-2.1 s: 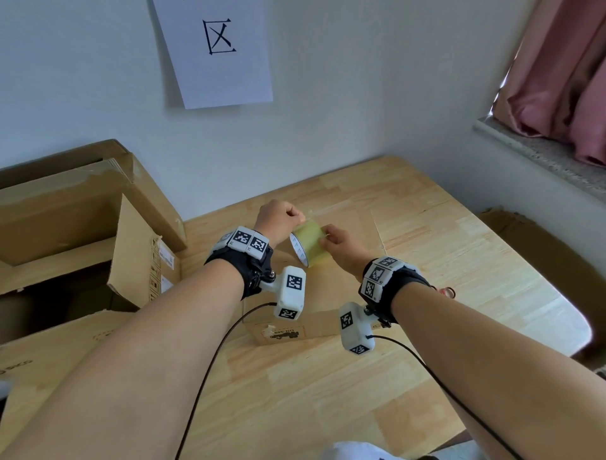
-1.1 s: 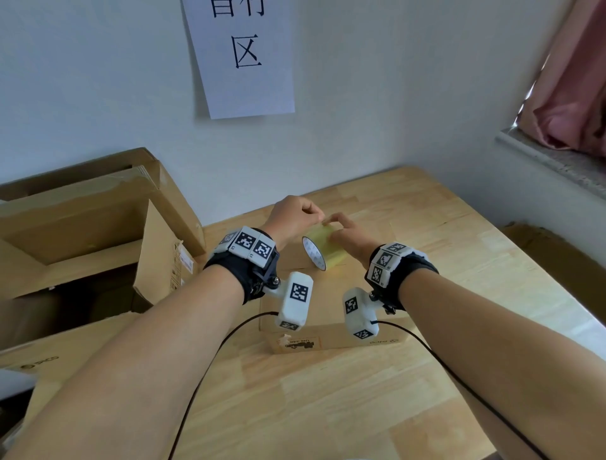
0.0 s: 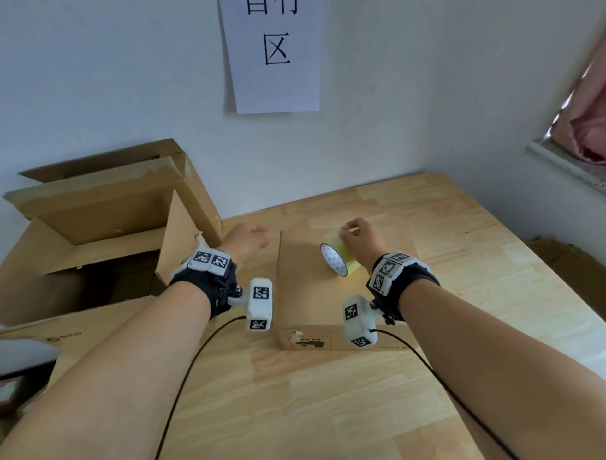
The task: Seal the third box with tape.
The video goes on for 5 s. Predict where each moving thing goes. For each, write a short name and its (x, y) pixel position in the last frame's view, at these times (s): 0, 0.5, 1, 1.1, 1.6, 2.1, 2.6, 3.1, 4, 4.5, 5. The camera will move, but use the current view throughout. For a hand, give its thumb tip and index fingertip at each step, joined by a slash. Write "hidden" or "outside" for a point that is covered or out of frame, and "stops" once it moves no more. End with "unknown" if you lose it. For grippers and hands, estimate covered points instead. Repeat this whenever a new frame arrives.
yellowish roll of clear tape: (340, 254) (341, 257) (340, 257) (340, 256) (385, 256) (373, 254) (361, 205) (356, 205) (362, 206) (331, 253) (329, 254)
left hand: (269, 239)/(268, 227) (280, 289)/(274, 275) (282, 285)/(274, 270) (282, 286)/(274, 262) (274, 281)/(278, 260) (318, 332)/(334, 272) (310, 321)/(328, 268) (308, 316)/(329, 264) (308, 320)/(317, 260) (306, 320)/(317, 258) (274, 271)/(263, 253)
right hand: (343, 228)/(343, 228) (347, 230)/(347, 230) (345, 229)/(346, 229) (346, 230)/(347, 229) (393, 228)/(392, 228) (383, 225)/(381, 226) (372, 194)/(370, 188) (368, 196)/(366, 190) (375, 201)/(370, 191) (333, 226)/(329, 228) (329, 228)/(327, 231)

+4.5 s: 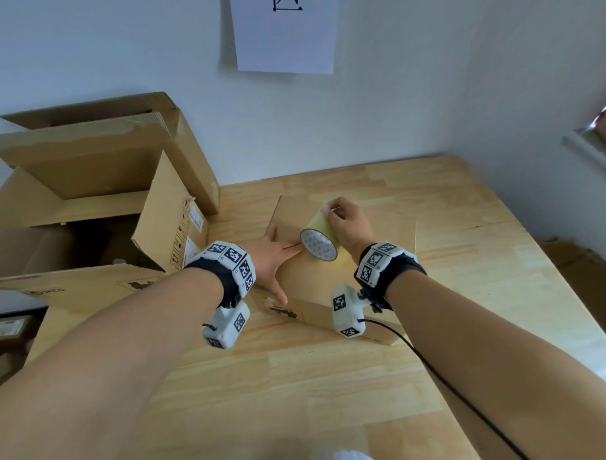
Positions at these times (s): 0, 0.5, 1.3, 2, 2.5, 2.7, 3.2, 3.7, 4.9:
yellowish roll of clear tape: (321, 237) (318, 239) (306, 241) (295, 241) (295, 242) (294, 242) (299, 240) (291, 240) (290, 240)
left hand: (286, 305)/(307, 240) (261, 249)/(252, 228) (266, 247)/(263, 238) (247, 210)/(253, 215) (271, 208)/(272, 212) (265, 204)/(266, 213) (274, 208)/(272, 214) (259, 196)/(257, 201) (260, 217)/(264, 219)
right hand: (327, 208)/(323, 210) (322, 210)/(320, 213) (298, 211)/(298, 214) (281, 213)/(283, 217) (279, 215)/(282, 217) (279, 216)/(283, 218) (289, 214)/(303, 227) (277, 214)/(296, 227) (275, 217)/(298, 226)

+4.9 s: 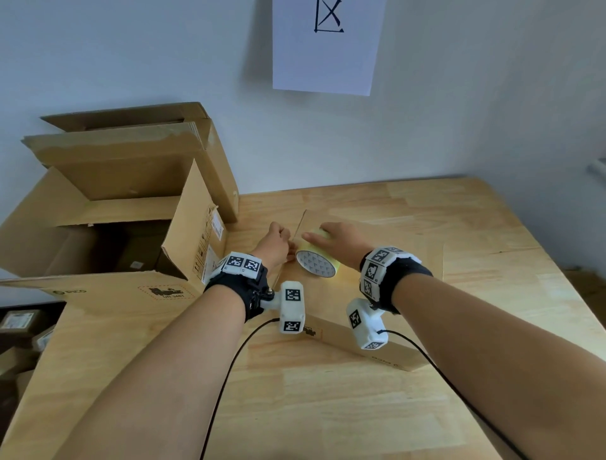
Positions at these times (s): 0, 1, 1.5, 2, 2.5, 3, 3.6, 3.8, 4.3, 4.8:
yellowish roll of clear tape: (317, 257) (345, 263) (340, 261) (338, 262) (337, 263) (333, 262) (329, 262) (330, 262) (335, 265) (336, 267)
right hand: (303, 233)/(325, 243) (312, 242)/(330, 236) (329, 228)/(347, 246) (328, 229)/(339, 246) (318, 235)/(333, 244) (319, 234)/(319, 235) (317, 233)/(318, 236) (318, 233)/(319, 236) (324, 236)/(321, 239) (326, 235)/(326, 237)

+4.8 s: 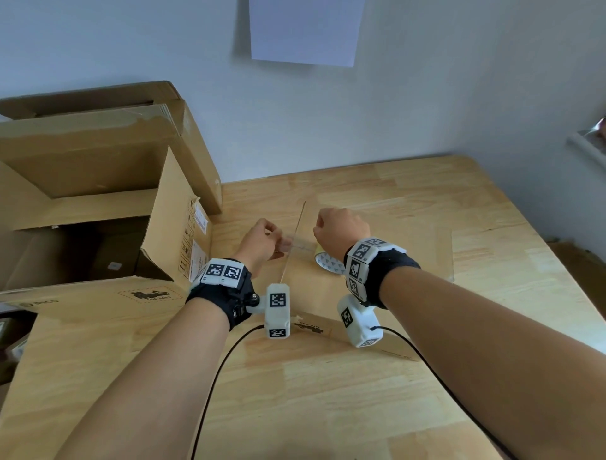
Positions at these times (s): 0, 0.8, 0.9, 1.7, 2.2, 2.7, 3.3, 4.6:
yellowish roll of clear tape: (333, 257) (331, 258) (331, 258) (332, 257) (332, 256) (332, 255) (339, 253) (373, 268)
flat closed cardboard box: (366, 275) (366, 275) (366, 275) (366, 275) (366, 275) (366, 275) (366, 275) (381, 283)
left hand: (278, 228)/(278, 231) (284, 241)/(283, 243) (287, 242)/(286, 244) (280, 262)/(285, 270) (295, 248)/(302, 252) (288, 253)/(293, 234) (287, 263)/(294, 228) (314, 265)/(311, 238)
right hand: (322, 225)/(321, 227) (323, 224)/(320, 227) (323, 224)/(320, 227) (321, 223)/(321, 226) (323, 224)/(321, 226) (316, 216)/(321, 222) (338, 226)/(348, 243) (350, 244)/(361, 244)

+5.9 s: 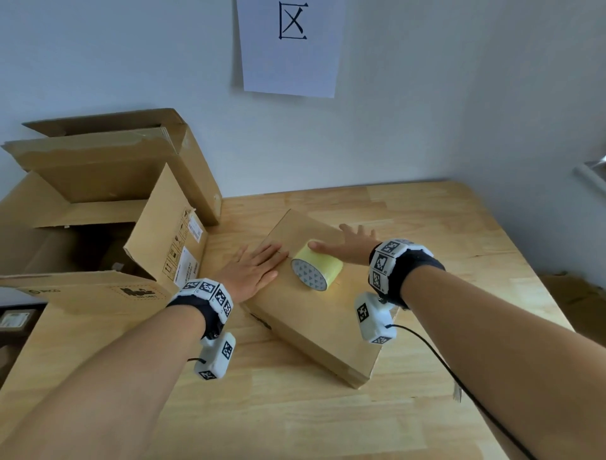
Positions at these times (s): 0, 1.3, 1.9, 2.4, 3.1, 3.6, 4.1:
yellowish roll of clear tape: (317, 267) (291, 245) (286, 245) (297, 264) stops
flat closed cardboard box: (325, 292) (299, 274) (292, 277) stops
left hand: (277, 272)/(286, 249) (245, 249)/(262, 212) (247, 246)/(271, 229) (246, 247)/(275, 230) (251, 246)/(285, 229) (251, 254)/(291, 244) (244, 262)/(263, 230)
right hand: (311, 244)/(344, 226) (280, 218)/(312, 234) (280, 225)/(289, 242) (292, 234)/(306, 254) (293, 234)/(303, 249) (288, 233)/(336, 222) (280, 236)/(329, 227)

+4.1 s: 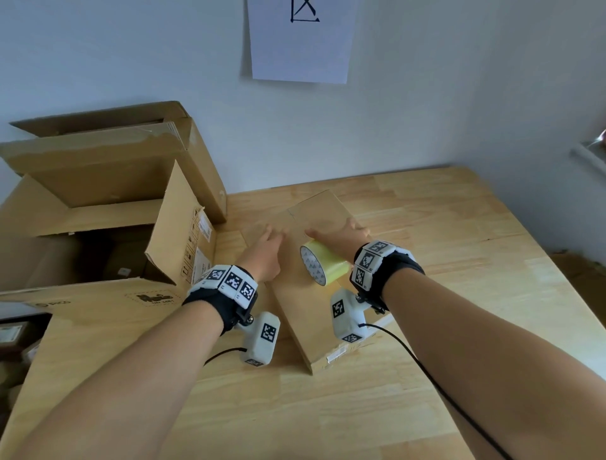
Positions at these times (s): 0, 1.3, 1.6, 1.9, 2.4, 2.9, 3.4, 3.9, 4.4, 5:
yellowish roll of clear tape: (325, 260) (325, 250) (319, 242) (317, 245) (316, 244) (322, 252) (336, 273) (342, 263) (339, 267) (337, 268)
flat closed cardboard box: (322, 277) (321, 271) (317, 261) (315, 262) (318, 262) stops
left hand: (268, 260)/(284, 226) (279, 254)/(307, 228) (282, 242)/(306, 223) (297, 275)/(288, 238) (317, 312)/(295, 251) (315, 314)/(295, 251) (317, 314)/(293, 253) (311, 306)/(292, 254) (309, 295)/(290, 241) (302, 289)/(296, 239)
right hand: (305, 232)/(351, 220) (311, 218)/(350, 215) (301, 211)/(340, 212) (306, 215)/(338, 218) (305, 213)/(312, 233) (310, 231)/(321, 234) (321, 243)/(339, 263) (325, 235)/(378, 221) (310, 238)/(361, 232) (320, 240)/(348, 250)

